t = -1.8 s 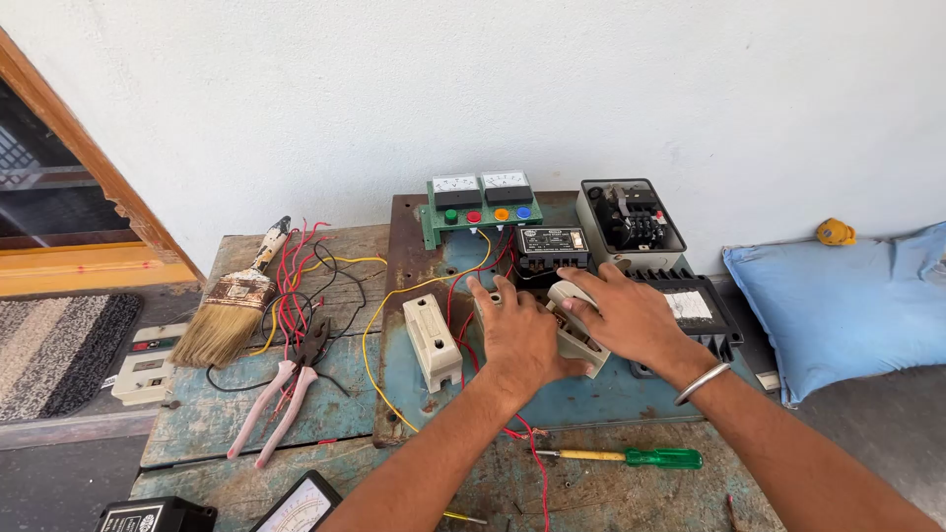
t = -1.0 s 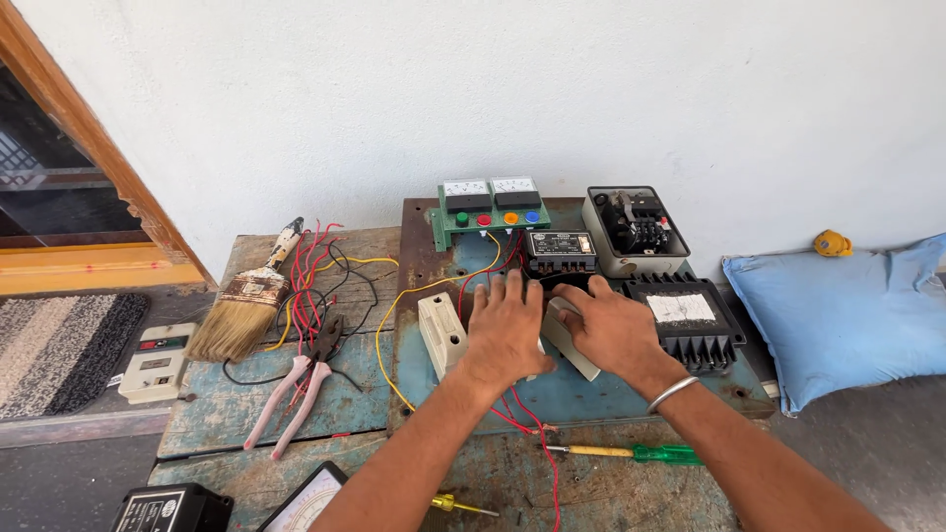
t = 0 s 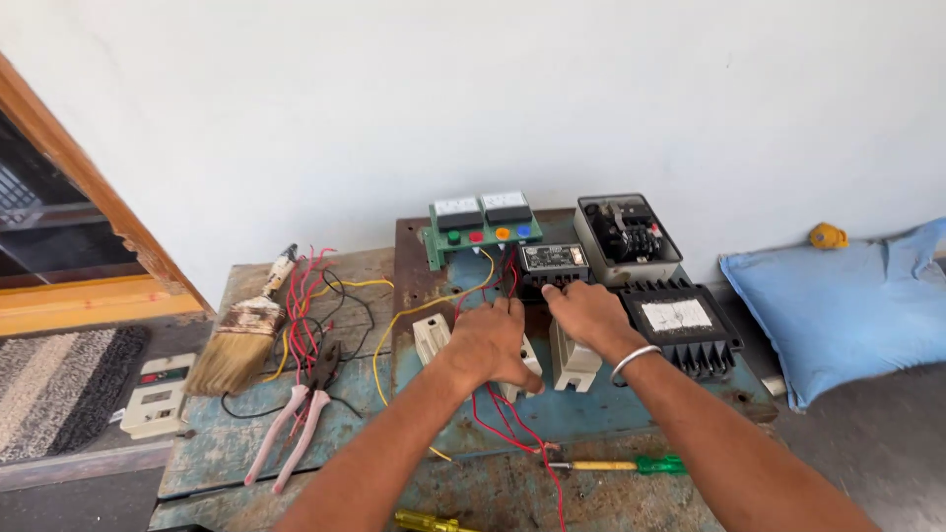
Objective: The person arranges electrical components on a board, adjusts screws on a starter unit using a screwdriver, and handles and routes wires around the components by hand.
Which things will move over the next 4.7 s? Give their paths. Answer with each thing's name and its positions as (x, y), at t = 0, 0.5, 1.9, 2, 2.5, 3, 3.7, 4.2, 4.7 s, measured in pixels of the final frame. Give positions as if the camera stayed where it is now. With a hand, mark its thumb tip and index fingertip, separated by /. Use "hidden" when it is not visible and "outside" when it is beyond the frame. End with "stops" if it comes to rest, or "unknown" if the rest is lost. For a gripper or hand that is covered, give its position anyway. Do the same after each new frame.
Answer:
green-handled screwdriver: (633, 465) (633, 465) (668, 206) (650, 201) (602, 208) (580, 212) (569, 212) (550, 208) (545, 209)
left hand: (536, 395)/(507, 312) (535, 397)/(509, 302) (549, 312)/(535, 287) (556, 312)/(555, 289) (517, 262)/(509, 290) (517, 273)/(507, 298) (525, 281)/(515, 299) (528, 275)/(525, 278) (530, 281)/(524, 285)
right hand: (548, 288)/(568, 313) (549, 288)/(564, 305) (711, 185)/(694, 184) (708, 172)/(681, 181) (657, 172)/(627, 210) (616, 178)/(602, 209) (601, 173)/(588, 206) (567, 170)/(560, 187) (552, 174)/(561, 189)

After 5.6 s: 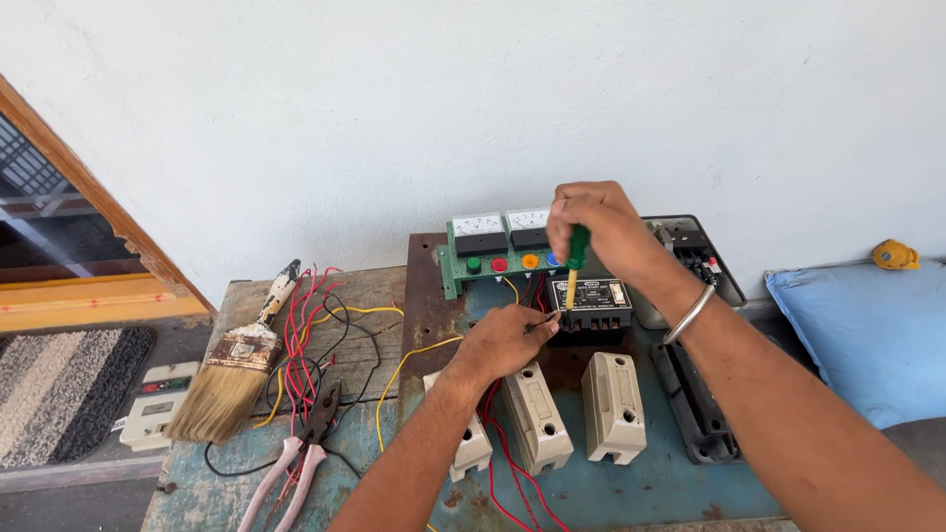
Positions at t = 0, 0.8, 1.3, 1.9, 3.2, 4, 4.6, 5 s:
green-handled screwdriver: (575, 266) (584, 262) (593, 261) (599, 270) (746, 360) (669, 446) stops
left hand: (557, 326)/(549, 332) (556, 325)/(546, 330) (557, 322)/(544, 337) (558, 325)/(547, 337) (558, 345)/(547, 355) (558, 349)/(553, 362) stops
right hand: (555, 200)/(577, 228) (562, 220)/(597, 211) (577, 213)/(588, 202) (584, 228)/(603, 218) (797, 399)/(822, 383) (680, 482)/(713, 490) stops

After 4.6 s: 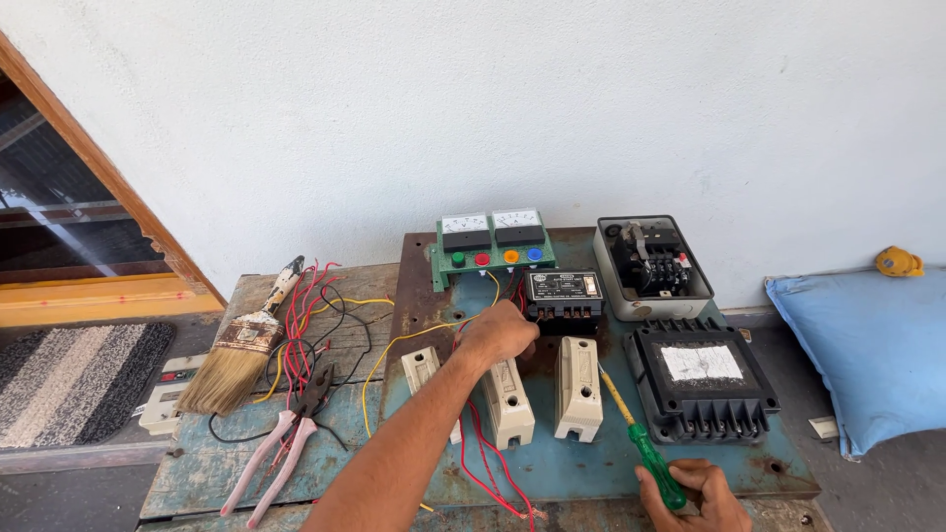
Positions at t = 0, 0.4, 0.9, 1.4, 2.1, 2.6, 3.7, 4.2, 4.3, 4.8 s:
green-handled screwdriver: (639, 434) (636, 433) (638, 433) (633, 429) (635, 429) (698, 280) (597, 252) (592, 252) (583, 251) (542, 247)
right hand: (647, 469)/(678, 475) (646, 472)/(676, 476) (646, 471)/(677, 477) (642, 470)/(672, 477) (644, 468)/(674, 469) (742, 285)/(742, 261) (612, 219)/(610, 212) (605, 220)/(600, 217) (595, 223)/(586, 215) (529, 225)/(540, 208)

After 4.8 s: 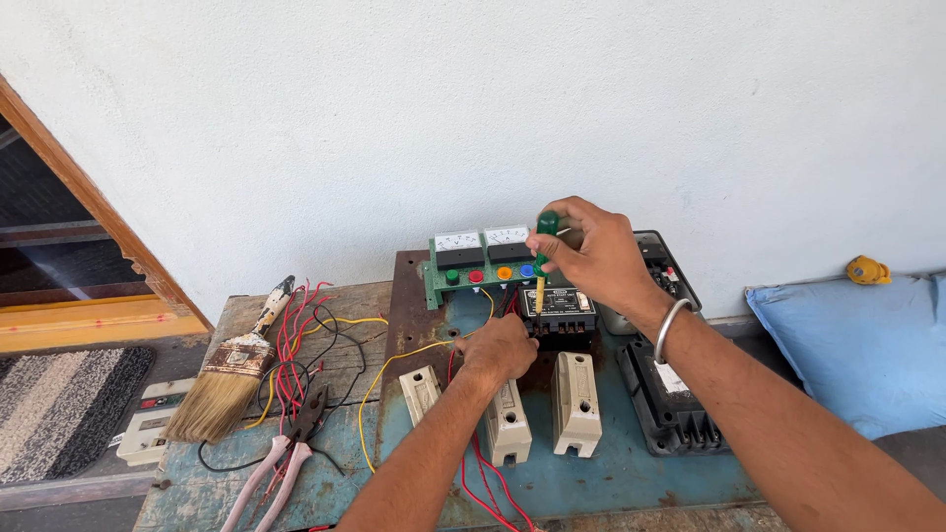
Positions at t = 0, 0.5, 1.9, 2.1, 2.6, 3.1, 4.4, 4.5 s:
left hand: (534, 346)/(520, 352) (534, 345)/(517, 351) (534, 347)/(517, 351) (534, 347)/(517, 355) (539, 347)/(520, 345) (548, 306)/(528, 283) (544, 287)/(555, 286) (556, 299)/(545, 279)
right hand: (531, 242)/(540, 225) (524, 268)/(511, 247) (519, 253)/(541, 239) (519, 251)/(545, 240) (532, 224)/(573, 251) (514, 222)/(566, 262) (534, 238)/(536, 221) (532, 238)/(555, 226)

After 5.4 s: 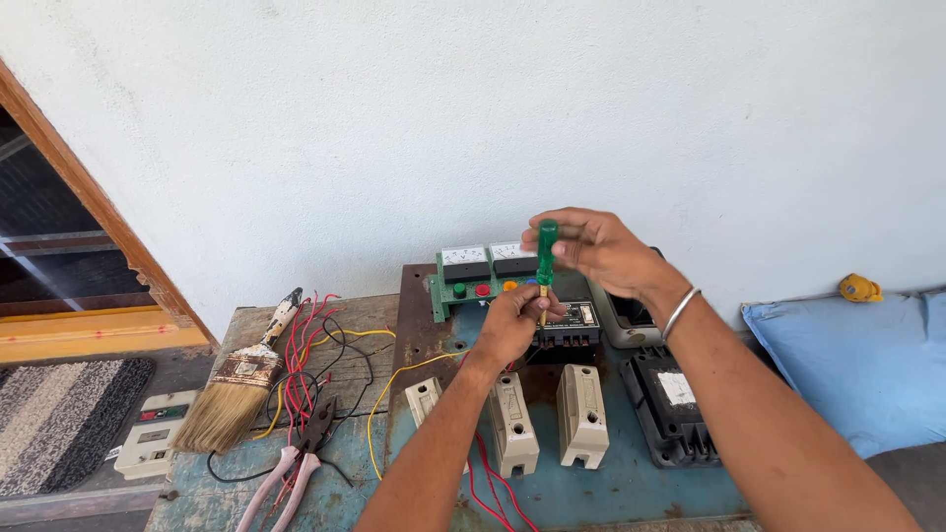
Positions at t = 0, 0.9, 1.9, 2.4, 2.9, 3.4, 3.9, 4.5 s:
green-handled screwdriver: (545, 272) (552, 273) (561, 257) (549, 268) (556, 278) (666, 379) (631, 455) (626, 460)
yellow and red wire pair: (396, 372) (396, 372) (396, 372) (396, 372) (396, 372) (405, 373) (443, 339) (503, 369)
left hand: (547, 298)/(558, 307) (556, 300)/(559, 306) (550, 304)/(555, 301) (551, 298)/(555, 303) (523, 326)/(518, 323) (489, 361)/(472, 335) (478, 311)/(466, 319) (487, 322)/(493, 332)
right hand: (550, 249)/(530, 227) (540, 254)/(531, 236) (550, 249)/(553, 230) (542, 246)/(539, 234) (540, 253)/(543, 232) (691, 399)/(720, 385) (631, 489)/(640, 502) (544, 513)/(561, 454)

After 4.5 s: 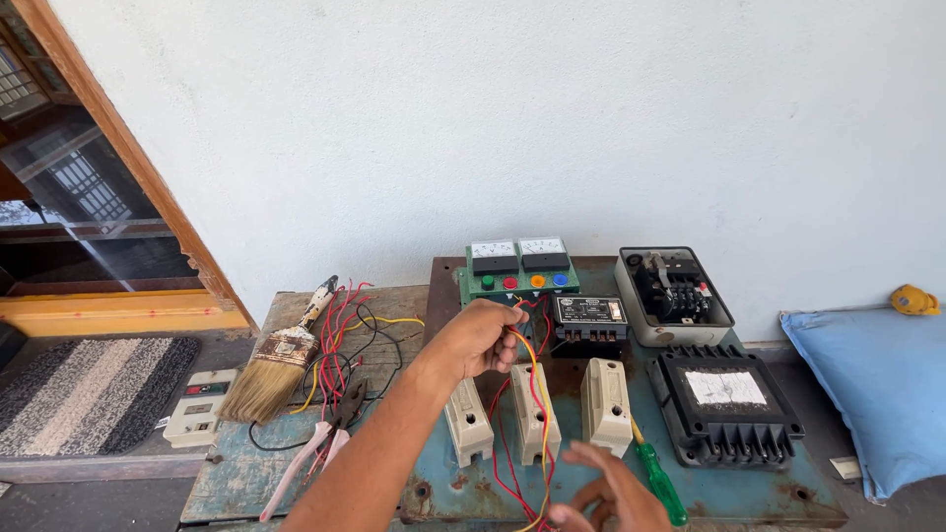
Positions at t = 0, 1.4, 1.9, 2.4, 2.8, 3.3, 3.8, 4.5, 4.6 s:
yellow and red wire pair: (529, 355) (484, 388) (484, 397) (484, 392) (546, 339) (502, 352) (392, 314) (392, 333) (394, 334)
red wire: (494, 429) (494, 429) (494, 429) (494, 429) (494, 429) (494, 429) (506, 360) (592, 339) (645, 299)
left hand: (514, 314)/(520, 323) (505, 329)/(509, 319) (548, 354)/(525, 339) (540, 295)/(539, 310) (554, 325)/(559, 325) (530, 306)/(515, 320) (434, 265)/(428, 285) (449, 294)/(442, 315) (451, 298)/(444, 320)
right hand: (563, 503)/(583, 448) (511, 476)/(508, 459) (507, 473)/(505, 462) (524, 473)/(514, 454) (585, 386)/(568, 367) (540, 469)/(529, 408) (563, 359)/(542, 347) (534, 301)/(549, 312) (573, 271)/(586, 303)

